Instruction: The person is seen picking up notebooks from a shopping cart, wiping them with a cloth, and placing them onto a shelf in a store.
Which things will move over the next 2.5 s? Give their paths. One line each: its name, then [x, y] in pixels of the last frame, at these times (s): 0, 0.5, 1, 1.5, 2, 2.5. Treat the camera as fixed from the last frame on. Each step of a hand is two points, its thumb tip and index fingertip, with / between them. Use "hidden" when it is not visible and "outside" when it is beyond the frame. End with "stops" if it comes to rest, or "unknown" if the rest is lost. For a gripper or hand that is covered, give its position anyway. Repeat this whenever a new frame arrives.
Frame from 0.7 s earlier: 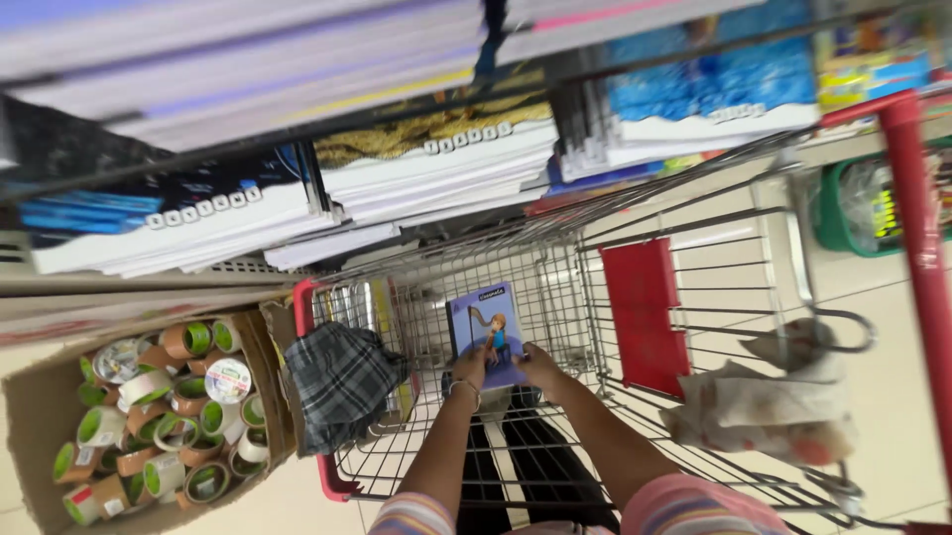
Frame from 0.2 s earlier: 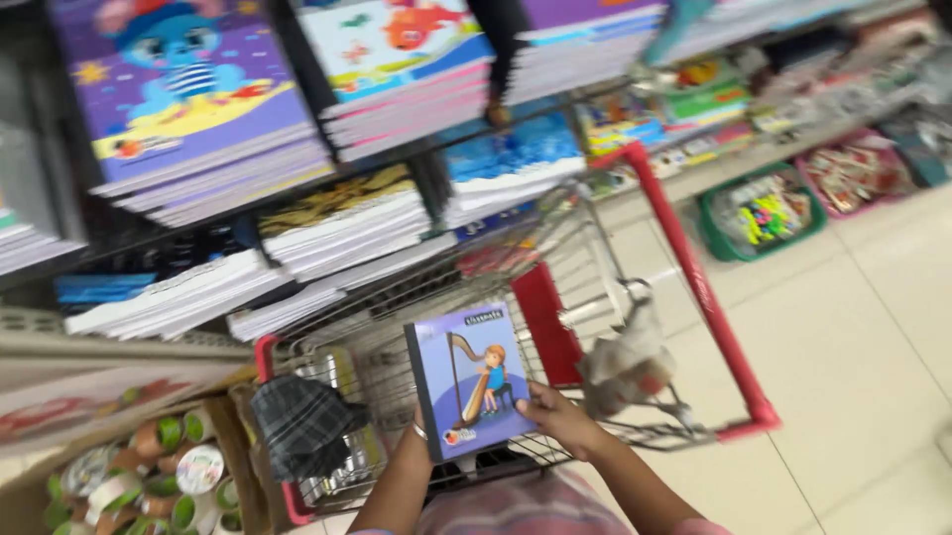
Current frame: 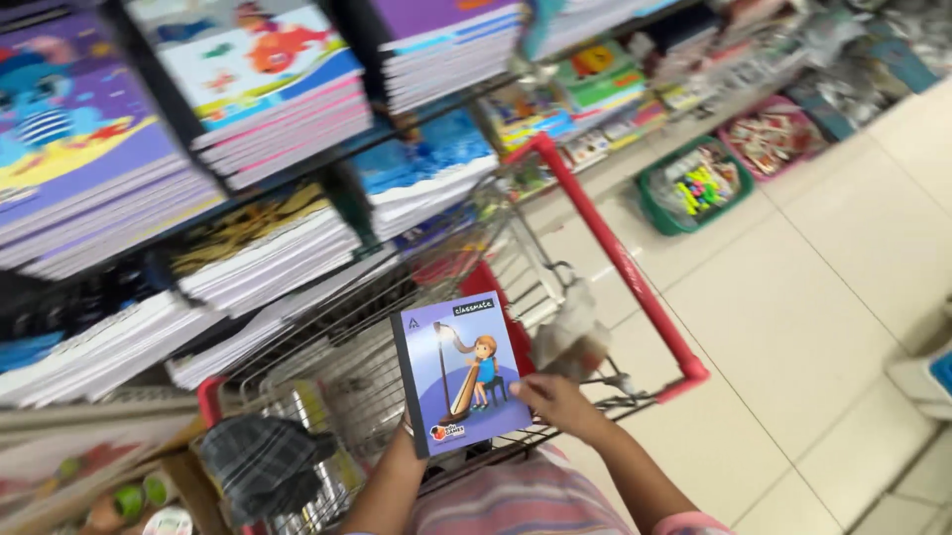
purple notebook with harp player cover: [463, 373] [516, 390] [468, 376] [451, 403] [389, 361] [427, 408]
off-white wiping cloth: [571, 339] [574, 334] [411, 382] [424, 360] [423, 394] [424, 336]
left hand: [437, 350]/[467, 345] [481, 358]/[526, 360] [415, 372]/[457, 340] [369, 398]/[416, 364] [339, 382]/[385, 355] [335, 400]/[397, 362]
right hand: [515, 389]/[510, 395] [565, 302]/[553, 305] [443, 416]/[410, 382] [419, 413]/[392, 383] [453, 390]/[439, 369] [414, 378]/[387, 345]

